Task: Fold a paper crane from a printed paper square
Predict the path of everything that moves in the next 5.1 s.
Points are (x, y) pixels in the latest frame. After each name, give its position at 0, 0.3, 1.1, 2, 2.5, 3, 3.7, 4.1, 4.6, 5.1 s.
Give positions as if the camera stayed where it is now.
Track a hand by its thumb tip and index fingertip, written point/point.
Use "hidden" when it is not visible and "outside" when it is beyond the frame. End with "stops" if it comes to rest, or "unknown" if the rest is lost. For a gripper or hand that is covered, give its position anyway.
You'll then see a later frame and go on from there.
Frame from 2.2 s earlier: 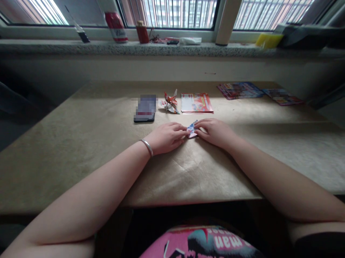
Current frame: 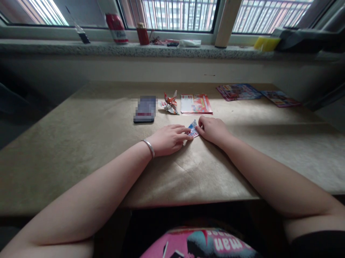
folded blue and pink printed paper: (193, 130) (194, 130) (189, 129) (189, 128) (188, 131) (186, 134) (186, 133) (186, 134) (186, 129) (187, 129)
left hand: (183, 142)/(193, 139) (184, 143)/(193, 139) (186, 134)/(182, 134) (185, 134)/(185, 124) (187, 134)/(185, 133) (181, 131)/(182, 130) (184, 134)/(184, 131) (179, 133)/(177, 133) (177, 128)/(179, 125) (181, 129)/(182, 128)
right hand: (197, 126)/(200, 127) (199, 124)/(199, 125) (193, 131)/(190, 124) (194, 131)/(194, 129) (189, 137)/(191, 133) (191, 134)/(191, 135) (192, 133)/(191, 133) (193, 133)/(193, 134) (195, 129)/(196, 130) (192, 129)/(193, 128)

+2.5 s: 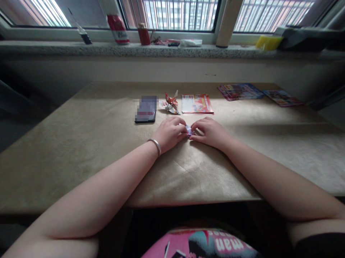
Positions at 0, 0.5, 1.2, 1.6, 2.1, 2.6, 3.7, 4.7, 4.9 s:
left hand: (188, 134)/(186, 133) (183, 131)/(183, 130) (186, 134)/(185, 131) (181, 133)/(178, 133) (178, 128)/(180, 125) (182, 129)/(183, 128) (187, 137)/(191, 134) (186, 132)/(181, 122) (186, 131)/(182, 119)
right hand: (190, 137)/(192, 133) (193, 134)/(192, 135) (193, 133)/(192, 133) (194, 133)/(194, 134) (196, 129)/(197, 130) (193, 129)/(194, 128) (193, 131)/(189, 130) (190, 131)/(190, 125) (189, 132)/(189, 126)

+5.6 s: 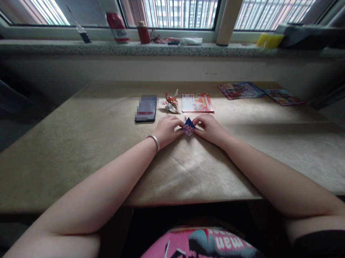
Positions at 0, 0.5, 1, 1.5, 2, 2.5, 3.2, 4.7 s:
left hand: (186, 132)/(183, 129) (185, 130)/(185, 130) (182, 133)/(186, 133) (178, 133)/(183, 135) (177, 132)/(179, 134) (186, 133)/(184, 135) (185, 133)/(187, 128) (184, 128)/(184, 128)
right hand: (192, 129)/(193, 128) (193, 130)/(189, 131) (195, 134)/(189, 134) (199, 133)/(194, 134) (200, 133)/(195, 135) (196, 131)/(195, 132) (194, 129)/(190, 127) (193, 130)/(187, 126)

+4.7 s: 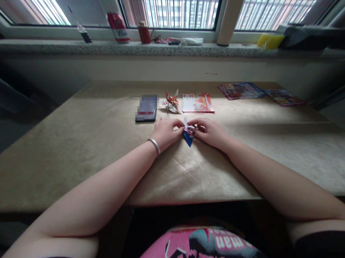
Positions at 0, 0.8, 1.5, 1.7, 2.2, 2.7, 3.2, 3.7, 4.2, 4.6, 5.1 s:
left hand: (184, 128)/(184, 128) (188, 134)/(191, 133) (186, 128)/(183, 126) (186, 128)/(182, 123) (185, 128)/(183, 123) (184, 127)/(182, 123) (183, 127)/(181, 126) (183, 127)/(184, 127) (182, 130)/(185, 131) (189, 137)/(183, 133) (189, 136)/(181, 133)
right hand: (193, 130)/(187, 126) (194, 127)/(194, 126) (191, 128)/(191, 123) (191, 128)/(190, 123) (191, 128)/(190, 122) (191, 128)/(191, 125) (192, 127)/(193, 127) (193, 128)/(191, 128) (194, 130)/(189, 131) (190, 134)/(190, 132) (190, 134)/(194, 131)

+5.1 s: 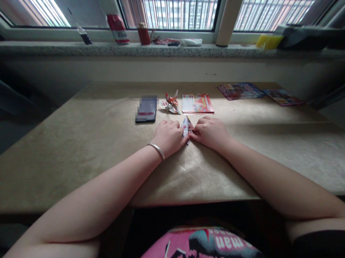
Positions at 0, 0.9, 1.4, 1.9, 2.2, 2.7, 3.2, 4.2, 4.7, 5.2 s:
left hand: (189, 137)/(181, 133) (181, 130)/(184, 123) (183, 132)/(189, 124) (187, 143)/(184, 127) (186, 142)/(183, 127) (188, 136)/(192, 129) (187, 134)/(190, 132) (188, 133)/(185, 134) stops
right hand: (189, 135)/(194, 132) (192, 136)/(184, 128) (187, 142)/(185, 124) (190, 141)/(190, 123) (193, 137)/(193, 125) (195, 131)/(197, 129) (192, 133)/(192, 133) stops

